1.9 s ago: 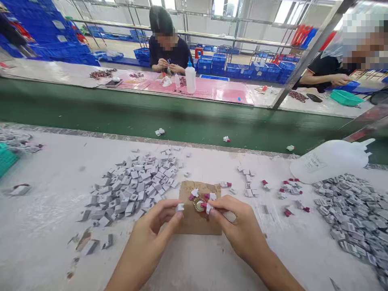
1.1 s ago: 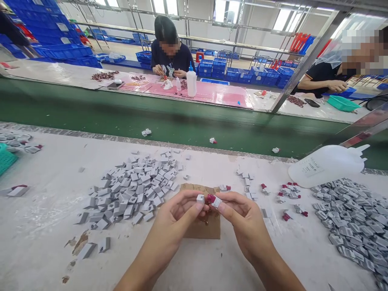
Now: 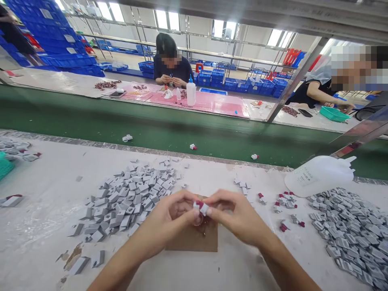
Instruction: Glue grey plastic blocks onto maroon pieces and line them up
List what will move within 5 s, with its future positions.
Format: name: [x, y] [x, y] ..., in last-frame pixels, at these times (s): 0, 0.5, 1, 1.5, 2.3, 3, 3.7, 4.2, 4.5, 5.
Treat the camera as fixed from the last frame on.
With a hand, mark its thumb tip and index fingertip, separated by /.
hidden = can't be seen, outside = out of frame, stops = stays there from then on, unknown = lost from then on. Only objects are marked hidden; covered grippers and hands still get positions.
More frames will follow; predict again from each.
maroon and grey plastic piece: [202, 208] [180, 138] [133, 134] stops
grey plastic block: [196, 207] [182, 138] [129, 136] stops
maroon and grey plastic piece: [193, 146] [197, 143] [230, 216] [227, 227] [202, 222] [217, 217] [181, 167] [200, 150] [199, 148] [171, 140]
grey plastic block: hidden hidden hidden hidden hidden hidden [178, 168] [199, 152] [199, 151] [173, 141]
maroon and grey plastic piece: [255, 157] [255, 157] [255, 157] [255, 157] [255, 157] [255, 157] [193, 148] [224, 183] [229, 230] [228, 227]
left hand: [202, 205]/[204, 206] [188, 147]/[185, 147] [192, 154]/[189, 149] [196, 171]/[190, 171] [191, 207]/[191, 204] [213, 210]/[214, 206] [186, 169]/[182, 167] [202, 149]/[198, 147] [197, 157]/[196, 152] [183, 187]/[187, 188]
right hand: [204, 204]/[200, 204] [189, 144]/[192, 141] [233, 223]/[227, 220] [227, 229]/[223, 227] [207, 223]/[201, 220] [219, 214]/[214, 204] [190, 151]/[189, 146] [218, 183]/[214, 181] [229, 232]/[222, 231] [227, 229]/[221, 227]

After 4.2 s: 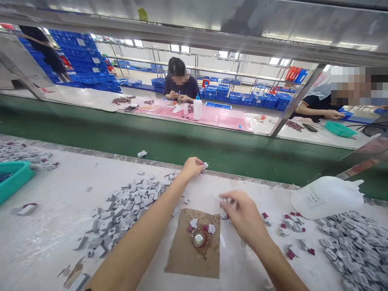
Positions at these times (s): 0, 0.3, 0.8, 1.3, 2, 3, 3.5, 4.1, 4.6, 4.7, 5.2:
maroon and grey plastic piece: [205, 166] [204, 166] [180, 162] stops
grey plastic block: [204, 167] [204, 168] [181, 164] stops
maroon and grey plastic piece: [228, 200] [235, 254] [234, 252] [207, 247] [227, 235] [220, 166] [212, 162] [192, 162] stops
grey plastic block: hidden hidden hidden [203, 232] [222, 244] [228, 168] [217, 165] [198, 172] stops
maroon and grey plastic piece: hidden hidden hidden hidden hidden hidden [275, 213] [234, 255] [238, 255] [238, 256] [230, 254]
grey plastic block: hidden hidden hidden hidden hidden hidden hidden hidden [182, 218] [182, 225] [179, 242]
left hand: [206, 163]/[203, 161] [202, 172]/[201, 166] [187, 203]/[190, 204] [198, 225]/[199, 221] [221, 230]/[223, 226] [220, 167]/[218, 166] [204, 169]/[207, 166] [175, 212]/[176, 210] [179, 221]/[180, 219] [179, 230]/[181, 223] [182, 246]/[182, 241]
right hand: [222, 200]/[217, 198] [233, 256]/[226, 254] [230, 253]/[224, 250] [210, 249]/[198, 242] [228, 235]/[221, 224] [264, 214]/[257, 206] [268, 217]/[267, 217] [240, 256]/[227, 259] [244, 258]/[232, 247] [244, 261]/[232, 257] [235, 255]/[230, 251]

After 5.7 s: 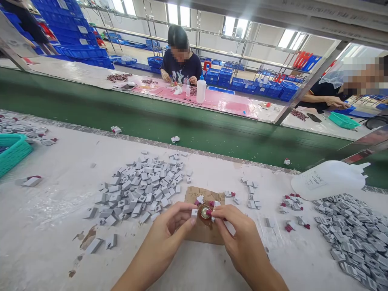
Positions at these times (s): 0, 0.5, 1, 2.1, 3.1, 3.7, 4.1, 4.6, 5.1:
maroon and grey plastic piece: [211, 215] [223, 206] [227, 213] [195, 142] stops
grey plastic block: [195, 213] [210, 206] [222, 211] [192, 143] stops
maroon and grey plastic piece: [287, 162] [287, 162] [287, 162] [260, 196] [228, 216] [236, 204] [240, 205] [254, 202] [222, 145]
grey plastic block: hidden hidden hidden hidden [228, 210] [235, 203] [245, 202] [265, 197] [226, 145]
maroon and grey plastic piece: [373, 175] [373, 175] [373, 175] [373, 175] [373, 175] [373, 175] [373, 175] [373, 175] [322, 192]
left hand: [198, 214]/[198, 212] [214, 207]/[214, 203] [220, 213]/[223, 210] [195, 165]/[196, 162] [204, 208]/[203, 203] [216, 206]/[214, 202] [225, 206]/[223, 202] [230, 207]/[233, 208] [222, 145]/[218, 144]
right hand: [218, 215]/[207, 218] [224, 207]/[220, 198] [223, 213]/[217, 206] [251, 203]/[247, 198] [220, 217]/[209, 213] [228, 207]/[224, 200] [228, 208]/[224, 202] [235, 211]/[228, 205] [266, 148]/[271, 148]

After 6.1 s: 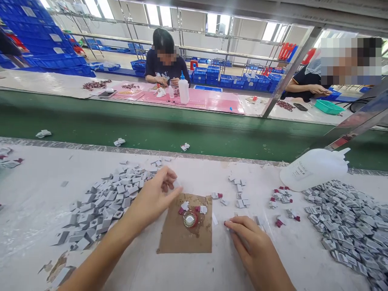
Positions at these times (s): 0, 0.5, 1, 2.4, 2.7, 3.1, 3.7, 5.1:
maroon and grey plastic piece: [229, 225] [204, 229] [190, 231] [215, 225] [220, 166] [225, 152] [149, 154] [149, 154]
grey plastic block: hidden [170, 217] [174, 220] [207, 220] [218, 167] [227, 152] [145, 156] [145, 156]
maroon and grey plastic piece: [273, 155] [273, 155] [273, 155] [273, 155] [273, 155] [255, 151] [230, 190] [189, 239]
left hand: [181, 186]/[178, 181] [174, 217]/[176, 226] [180, 223]/[181, 218] [210, 221]/[219, 220] [220, 167]/[219, 166] [226, 150]/[223, 148] [228, 193]/[232, 197] [172, 222]/[174, 215]
right hand: [233, 233]/[221, 227] [209, 225]/[202, 222] [201, 225]/[192, 223] [217, 222]/[209, 217] [246, 163]/[245, 155] [247, 145]/[249, 143] [231, 185]/[227, 187] [197, 225]/[194, 221]

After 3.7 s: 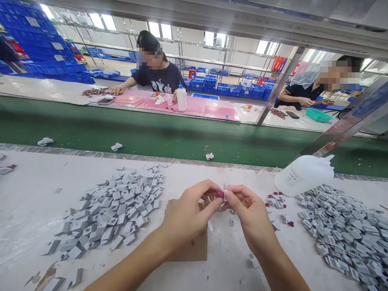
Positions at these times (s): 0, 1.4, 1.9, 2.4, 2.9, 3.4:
maroon and grey plastic piece: [222, 195] [188, 237] [185, 237] [185, 236] [201, 222] [202, 229]
grey plastic block: hidden [167, 228] [170, 224] [171, 220] [191, 221] [197, 227]
left hand: [223, 199]/[226, 202] [168, 229]/[170, 222] [171, 225]/[175, 222] [174, 221]/[176, 218] [198, 221]/[200, 216] [204, 226]/[206, 224]
right hand: [225, 191]/[222, 193] [193, 231]/[190, 228] [196, 234]/[186, 234] [196, 233]/[187, 234] [208, 219]/[205, 213] [208, 228]/[203, 222]

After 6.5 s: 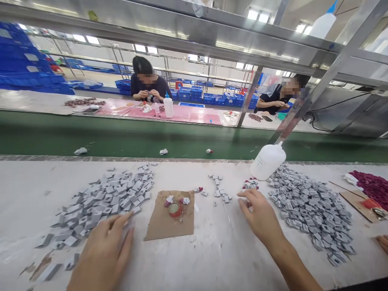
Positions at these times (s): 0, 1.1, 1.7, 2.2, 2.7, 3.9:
maroon and grey plastic piece: [198, 189] [209, 228] [205, 226] [181, 209] [176, 211] [179, 206]
grey plastic block: [136, 209] [134, 215] [158, 237] [157, 228] [156, 230] [172, 205]
left hand: [130, 224]/[133, 211] [134, 217]/[138, 214] [155, 239]/[159, 234] [154, 225]/[161, 220] [156, 232]/[162, 228] [177, 205]/[179, 203]
right hand: [239, 198]/[233, 196] [213, 232]/[203, 225] [210, 227]/[203, 229] [185, 208]/[180, 209] [181, 210]/[174, 211] [182, 205]/[178, 204]

